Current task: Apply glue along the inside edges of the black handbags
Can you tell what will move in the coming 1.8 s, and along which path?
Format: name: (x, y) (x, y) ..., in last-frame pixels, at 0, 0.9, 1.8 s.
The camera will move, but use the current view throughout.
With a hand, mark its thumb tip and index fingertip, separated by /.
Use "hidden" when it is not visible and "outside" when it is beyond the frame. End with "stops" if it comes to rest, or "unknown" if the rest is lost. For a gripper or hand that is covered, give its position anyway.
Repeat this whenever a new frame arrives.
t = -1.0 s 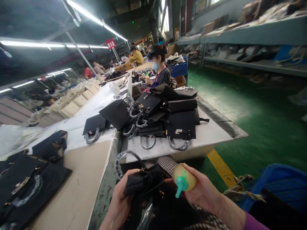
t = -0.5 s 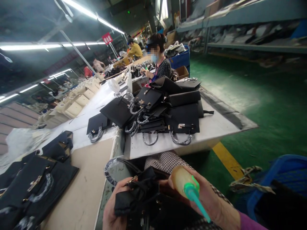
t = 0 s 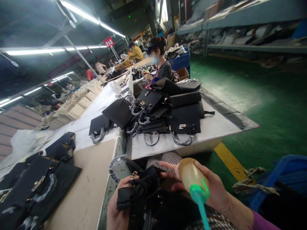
glue squeeze bottle with green nozzle: (193, 179) (184, 175) (181, 175)
black handbag with plastic-wrapped handles: (149, 199) (156, 194) (155, 197)
left hand: (130, 186)/(135, 181) (145, 181)/(146, 173) (146, 181)/(152, 182)
right hand: (188, 160)/(167, 166) (177, 160)/(172, 168) (177, 160)/(171, 167)

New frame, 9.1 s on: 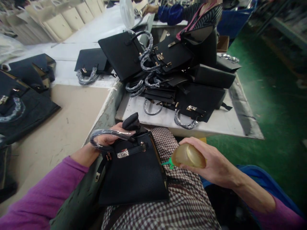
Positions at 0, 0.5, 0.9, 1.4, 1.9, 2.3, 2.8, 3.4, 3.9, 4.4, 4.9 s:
glue squeeze bottle with green nozzle: (187, 157) (188, 165) (208, 150) (187, 139) (177, 131) (177, 140) (179, 140) (190, 144) (182, 151) (188, 149) (185, 151)
black handbag with plastic-wrapped handles: (133, 171) (132, 162) (131, 153) (134, 150) (132, 150) (133, 151) (134, 154) (128, 166) (128, 168) (129, 169) (132, 168)
right hand: (181, 163)/(180, 146) (181, 172)/(180, 155) (208, 145)/(202, 144) (183, 140)/(189, 132) (172, 133)/(177, 125) (173, 141)/(176, 133) (173, 144)/(177, 133) (188, 140)/(189, 141) (177, 153)/(181, 143) (185, 145)/(186, 144) (182, 148)/(183, 146)

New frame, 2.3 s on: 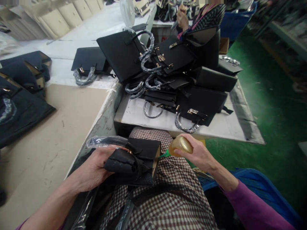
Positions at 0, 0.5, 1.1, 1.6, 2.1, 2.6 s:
glue squeeze bottle with green nozzle: (179, 147) (181, 147) (192, 151) (184, 159) (190, 157) (187, 159)
black handbag with plastic-wrapped handles: (133, 162) (134, 165) (128, 177) (128, 178) (129, 179) (132, 180)
left hand: (126, 163)/(132, 172) (127, 168)/(131, 179) (116, 183)/(123, 184) (125, 192)/(125, 198) (126, 193)/(126, 198) (127, 194)/(132, 198)
right hand: (175, 148)/(178, 139) (175, 151)/(179, 139) (191, 147)/(191, 147) (179, 161)/(183, 149) (188, 153)/(188, 151) (184, 155)/(185, 153)

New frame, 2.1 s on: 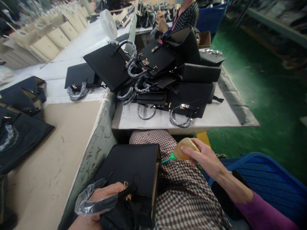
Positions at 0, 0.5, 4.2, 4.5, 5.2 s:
glue squeeze bottle with green nozzle: (185, 150) (182, 152) hidden (193, 197) (201, 175)
black handbag with plastic-wrapped handles: (129, 180) (130, 180) (112, 152) (142, 180) (148, 192)
left hand: (127, 194)/(128, 199) (125, 193)/(132, 197) (71, 161)/(75, 152) (119, 165)/(124, 159) (114, 203)/(144, 192)

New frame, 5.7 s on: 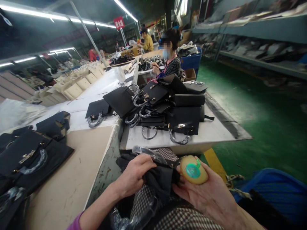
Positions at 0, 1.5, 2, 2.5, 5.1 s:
glue squeeze bottle with green nozzle: (194, 170) (200, 175) (194, 158) (166, 156) (176, 162)
black handbag with plastic-wrapped handles: (154, 176) (144, 188) (135, 196) (137, 193) (133, 192)
left hand: (144, 174)/(161, 171) (146, 181)/(147, 183) (110, 178)/(113, 176) (111, 168)/(114, 167) (112, 161)/(115, 162)
right hand: (192, 159)/(182, 164) (199, 161)/(183, 172) (195, 159)/(188, 147) (163, 167)/(165, 139) (172, 168)/(176, 144)

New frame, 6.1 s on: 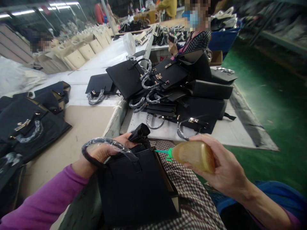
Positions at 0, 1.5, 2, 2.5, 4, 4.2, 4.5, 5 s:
glue squeeze bottle with green nozzle: (192, 155) (204, 191) (204, 185) (205, 167) (190, 164) (195, 162) (195, 170) (194, 176)
black handbag with plastic-wrapped handles: (135, 190) (135, 189) (134, 182) (132, 174) (132, 178) (131, 180) (134, 191) (133, 195)
left hand: (143, 148)/(146, 144) (143, 154)/(142, 150) unknown
right hand: (186, 162)/(192, 140) (199, 197)/(192, 178) (198, 195)/(194, 172) (203, 168)/(206, 155) (186, 165)/(188, 154) (192, 158)/(193, 156) (190, 172)/(193, 160) (186, 179)/(190, 164)

